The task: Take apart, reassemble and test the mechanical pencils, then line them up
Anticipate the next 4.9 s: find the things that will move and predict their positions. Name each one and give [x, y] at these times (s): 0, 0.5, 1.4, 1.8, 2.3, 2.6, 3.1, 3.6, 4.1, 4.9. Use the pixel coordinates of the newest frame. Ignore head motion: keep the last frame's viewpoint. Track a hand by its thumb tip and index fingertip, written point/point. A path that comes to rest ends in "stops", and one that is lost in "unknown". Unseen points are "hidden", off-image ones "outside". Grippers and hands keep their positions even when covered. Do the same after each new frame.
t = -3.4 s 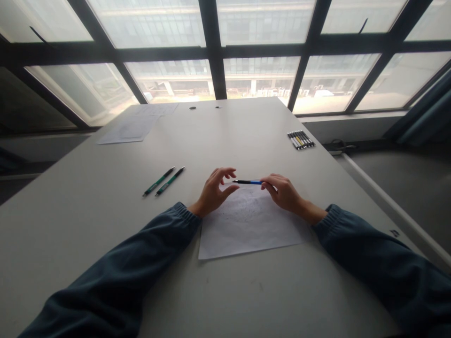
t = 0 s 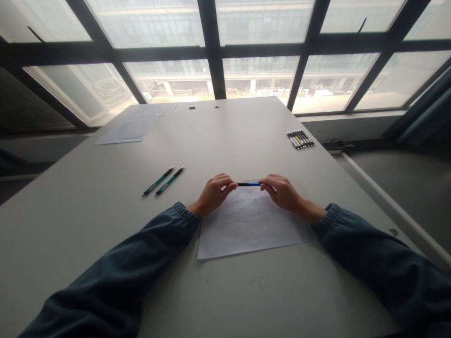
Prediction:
blue mechanical pencil: [252, 184] [253, 180] [276, 183] [277, 186] [277, 173] [266, 189] [265, 190] [267, 189] [274, 179] [254, 176]
scribbled sheet of white paper: [249, 218] [249, 218] [249, 218] [249, 218] [256, 211] stops
left hand: [238, 185]/[234, 191] [238, 186]/[237, 183] [235, 182]/[236, 187] [229, 189]/[241, 188] [242, 198]/[246, 188] [243, 200]/[246, 189] [244, 200]/[246, 189] [243, 200]/[246, 189] [234, 182]/[235, 182] [236, 183]/[235, 182]
right hand: [262, 185]/[258, 187] [261, 182]/[262, 179] [286, 158]/[288, 173] [279, 163]/[274, 165] [269, 169]/[265, 169] [251, 187]/[255, 192] [252, 190]/[256, 193] [253, 187]/[257, 191] [267, 176]/[263, 176] [278, 163]/[263, 172]

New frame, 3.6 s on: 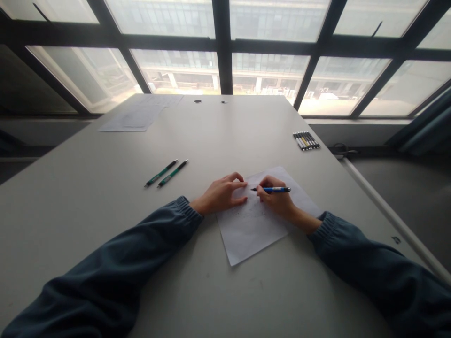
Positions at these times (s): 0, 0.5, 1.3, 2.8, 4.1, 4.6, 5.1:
blue mechanical pencil: [271, 190] [281, 180] [260, 176] [252, 173] [298, 151] [296, 149] [298, 144]
left hand: [246, 199]/[249, 188] [239, 180]/[239, 180] [241, 181]/[240, 180] [234, 172]/[232, 167] [247, 198]/[252, 188] stops
right hand: [257, 186]/[262, 191] [274, 176]/[268, 175] [285, 164]/[269, 172] [268, 176]/[268, 176] [308, 160]/[308, 161] [303, 159]/[303, 159] [303, 154]/[302, 154]

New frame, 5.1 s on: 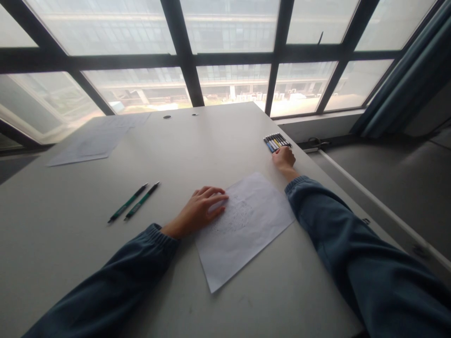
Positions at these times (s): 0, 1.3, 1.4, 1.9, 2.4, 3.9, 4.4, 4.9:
scribbled sheet of white paper: [241, 223] [241, 223] [241, 223] [237, 222] [230, 228] stops
left hand: [223, 207]/[229, 200] [223, 208]/[228, 200] [223, 208]/[228, 200] [219, 204]/[227, 199] [215, 200]/[224, 199] [213, 202]/[224, 201] [164, 185]/[162, 183] [161, 187]/[162, 182]
right hand: [276, 155]/[275, 155] [275, 154]/[276, 154] [275, 154]/[277, 154] [270, 161]/[269, 162] [256, 195]/[251, 197] [268, 162]/[262, 161] [248, 184]/[242, 185] [249, 183]/[242, 185]

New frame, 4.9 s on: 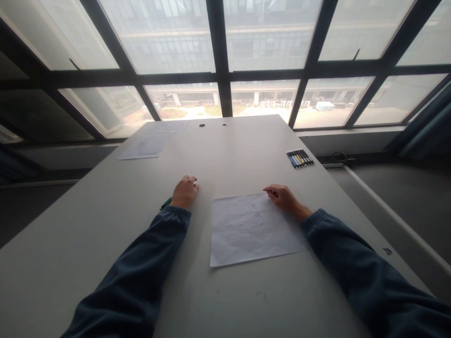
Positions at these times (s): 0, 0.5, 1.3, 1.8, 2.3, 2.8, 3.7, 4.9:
left hand: [197, 185]/[197, 181] [196, 183]/[197, 184] [226, 190]/[223, 193] [232, 197]/[229, 196] stops

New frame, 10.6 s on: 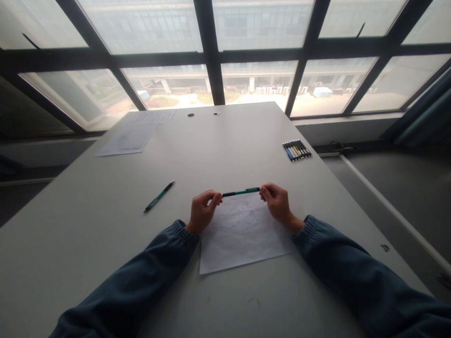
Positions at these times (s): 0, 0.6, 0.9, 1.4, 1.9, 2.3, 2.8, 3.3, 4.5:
left hand: [221, 195]/[221, 202] [220, 194]/[221, 203] [221, 194]/[221, 204] [220, 194]/[221, 204] [220, 193]/[220, 205] [220, 193]/[220, 205] [220, 195]/[220, 206] [220, 195]/[220, 208] [219, 196]/[218, 211]

